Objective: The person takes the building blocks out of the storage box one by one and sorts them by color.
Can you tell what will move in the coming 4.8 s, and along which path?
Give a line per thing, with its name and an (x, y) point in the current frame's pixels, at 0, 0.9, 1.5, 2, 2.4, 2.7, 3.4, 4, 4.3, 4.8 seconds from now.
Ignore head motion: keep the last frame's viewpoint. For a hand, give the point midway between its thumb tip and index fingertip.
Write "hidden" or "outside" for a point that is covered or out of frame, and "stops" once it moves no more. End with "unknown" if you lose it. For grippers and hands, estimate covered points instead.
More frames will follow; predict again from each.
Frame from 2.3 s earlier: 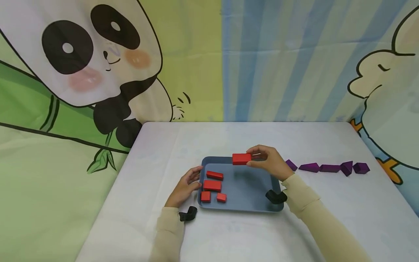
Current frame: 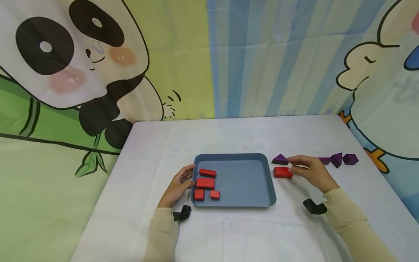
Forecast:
thin red bar block: (208, 173) (208, 173) (208, 173) (208, 172) (213, 169) (220, 163) (246, 160) (281, 161) (299, 163) (304, 171)
right hand: (287, 166) (234, 162) (213, 173) (211, 173) (215, 168) (223, 163) (251, 160) (285, 161) (304, 164) (309, 170)

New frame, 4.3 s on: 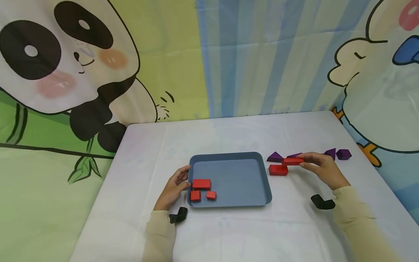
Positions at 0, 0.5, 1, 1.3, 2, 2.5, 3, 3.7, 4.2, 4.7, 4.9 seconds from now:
thin red bar block: (293, 161) (299, 168) stops
small red block: (211, 195) (211, 195) (211, 195) (211, 195) (211, 195) (211, 195) (211, 195) (211, 194) (229, 184) (272, 171) (288, 168)
right hand: (298, 161) (304, 167) (303, 168) (302, 162) (270, 160) (245, 173) (222, 188) (211, 196) (228, 186) (273, 171) (289, 167)

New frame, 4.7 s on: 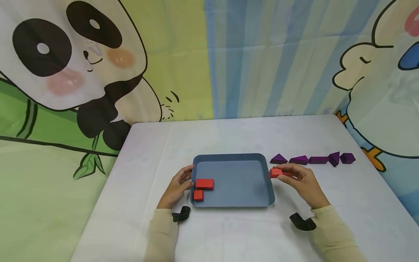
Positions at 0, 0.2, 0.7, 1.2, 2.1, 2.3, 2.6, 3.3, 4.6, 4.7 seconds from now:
small red block: (276, 172) (292, 169) (317, 164) (320, 169) stops
right hand: (276, 173) (293, 169) (320, 164) (322, 167) (316, 159) (305, 156) (289, 155) (251, 159) (207, 181) (206, 184)

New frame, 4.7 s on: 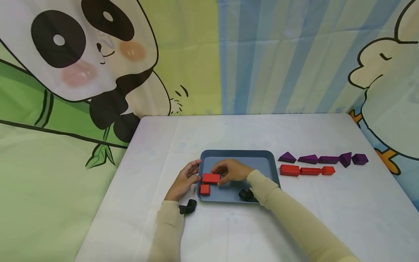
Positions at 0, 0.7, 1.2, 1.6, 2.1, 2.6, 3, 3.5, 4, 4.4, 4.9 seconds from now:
red arch block: (211, 178) (219, 173) (236, 165) (256, 158) (282, 158) (312, 159) (333, 161) (352, 164) (350, 172) stops
right hand: (213, 179) (221, 173) (240, 165) (260, 159) (286, 158) (320, 158) (340, 160) (358, 165) (357, 170) (359, 166) (344, 156)

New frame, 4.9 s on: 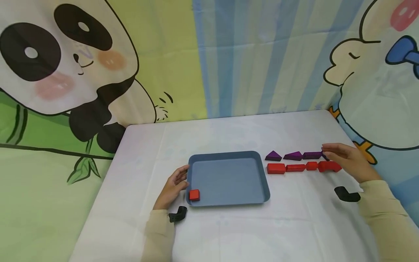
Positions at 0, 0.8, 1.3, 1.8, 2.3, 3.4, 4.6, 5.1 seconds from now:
red cube block: (194, 195) (194, 195) (194, 195) (194, 195) (194, 195) (194, 195) (234, 172) (262, 165)
right hand: (324, 151) (282, 153) (260, 158) (234, 169) (217, 178) (193, 195) (235, 174) (263, 165)

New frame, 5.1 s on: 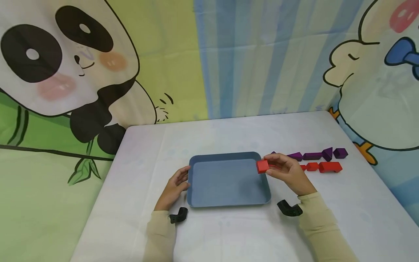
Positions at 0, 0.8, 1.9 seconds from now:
red cube block: (263, 166) (318, 161) (349, 162)
right hand: (264, 166) (320, 160) (355, 159)

